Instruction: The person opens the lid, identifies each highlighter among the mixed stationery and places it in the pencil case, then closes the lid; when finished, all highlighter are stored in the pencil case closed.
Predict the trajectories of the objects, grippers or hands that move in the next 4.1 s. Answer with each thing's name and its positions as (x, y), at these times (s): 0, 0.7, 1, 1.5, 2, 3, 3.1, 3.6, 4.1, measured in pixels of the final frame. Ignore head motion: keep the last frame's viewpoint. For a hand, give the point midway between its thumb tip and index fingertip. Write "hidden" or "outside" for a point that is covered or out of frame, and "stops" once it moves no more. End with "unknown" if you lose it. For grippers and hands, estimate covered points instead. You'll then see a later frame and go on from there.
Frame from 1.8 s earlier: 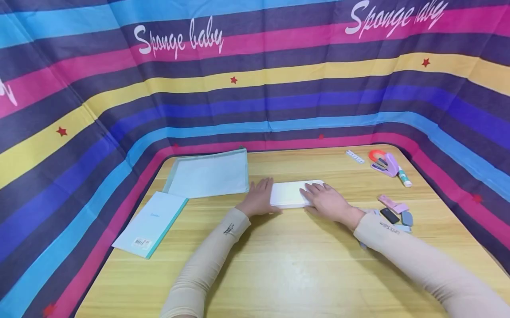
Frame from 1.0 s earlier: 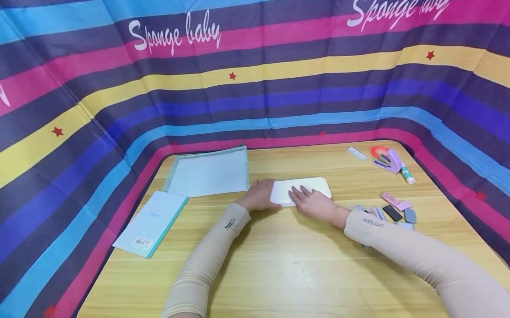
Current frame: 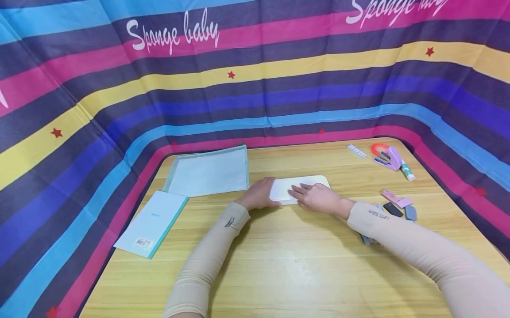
white pencil case: (300, 190) (298, 191) (297, 189) (297, 182) stops
right hand: (293, 198) (295, 191) (296, 182) (295, 164) (295, 159) (351, 184) (358, 198) (361, 218) (359, 218)

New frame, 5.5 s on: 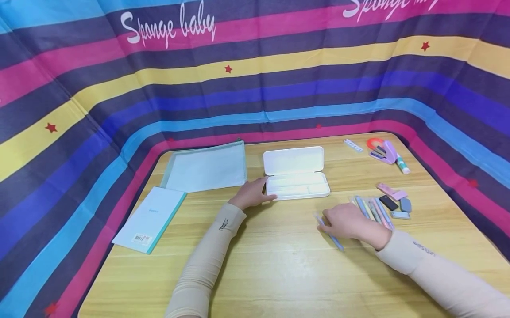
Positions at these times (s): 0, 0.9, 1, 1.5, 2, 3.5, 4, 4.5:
blue highlighter: (329, 232) (305, 175) (301, 175) (296, 179) (297, 180) stops
pale yellow highlighter: (356, 208) hidden hidden hidden hidden (359, 215) (312, 179) (295, 182)
right hand: (326, 230) (307, 175) (302, 175) (295, 176) (297, 175) (352, 205) (312, 178) (289, 182)

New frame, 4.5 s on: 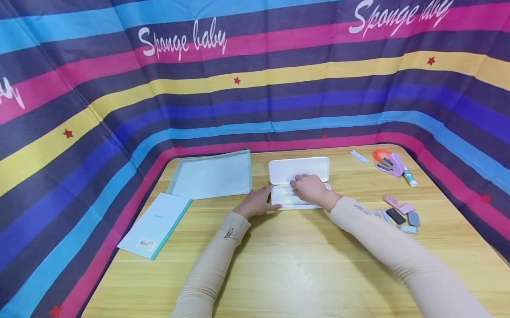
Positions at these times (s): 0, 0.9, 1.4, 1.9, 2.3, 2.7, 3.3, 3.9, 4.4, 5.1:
periwinkle blue highlighter: hidden hidden (373, 229) (374, 230) (375, 232) (339, 191) (301, 187) (301, 189) stops
right hand: (295, 191) (303, 192) (361, 206) (371, 215) (369, 219) (340, 196) (299, 185) (295, 189) (302, 187) (369, 202)

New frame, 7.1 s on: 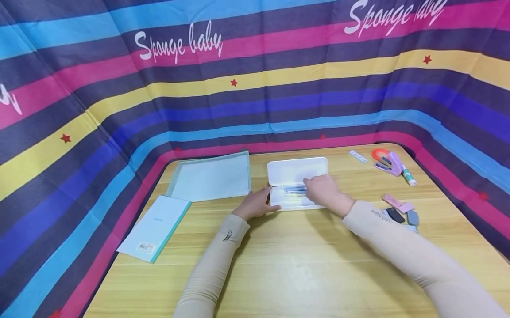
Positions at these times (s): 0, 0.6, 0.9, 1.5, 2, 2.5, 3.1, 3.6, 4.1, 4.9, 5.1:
gray-blue highlighter: (309, 187) (297, 188) (299, 188) (303, 188) stops
yellow highlighter: (380, 235) (380, 235) (380, 235) (380, 235) (380, 235) (380, 235) (380, 237) (352, 198) (301, 192) (303, 192) (307, 193)
right hand: (309, 188) (290, 190) (293, 191) (319, 193) (350, 212) (357, 218) (374, 216) (352, 201) (297, 189) (295, 192) (301, 193)

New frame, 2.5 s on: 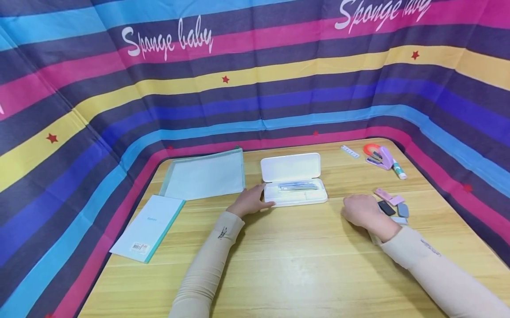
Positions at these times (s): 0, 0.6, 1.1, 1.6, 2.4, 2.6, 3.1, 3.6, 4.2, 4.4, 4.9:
yellow highlighter: (372, 235) (371, 231) (344, 192) (294, 188) (296, 188) stops
pink highlighter: (380, 222) (380, 222) (380, 222) (380, 222) (380, 222) (380, 222) (380, 222) (380, 222) (383, 229) (382, 232) (361, 211)
right hand: (349, 213) (365, 210) (344, 195) (290, 186) (288, 188) (294, 189) (347, 191) (374, 204) (377, 217) (375, 216) (362, 208)

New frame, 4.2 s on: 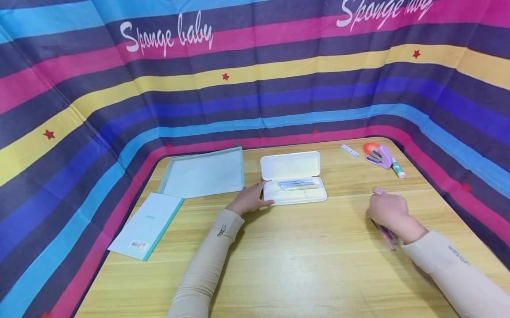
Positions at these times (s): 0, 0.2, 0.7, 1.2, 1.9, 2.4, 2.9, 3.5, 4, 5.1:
pink highlighter: (384, 230) (382, 232) (361, 211) (310, 181) (290, 182) (293, 184) (298, 184) (298, 184) (298, 184) hidden
light blue highlighter: (382, 215) (382, 215) (382, 215) (382, 215) (382, 215) (382, 215) hidden hidden hidden (295, 183)
right hand: (377, 217) (375, 215) (362, 207) (312, 182) (282, 182) (288, 185) (323, 183) (364, 205) unknown

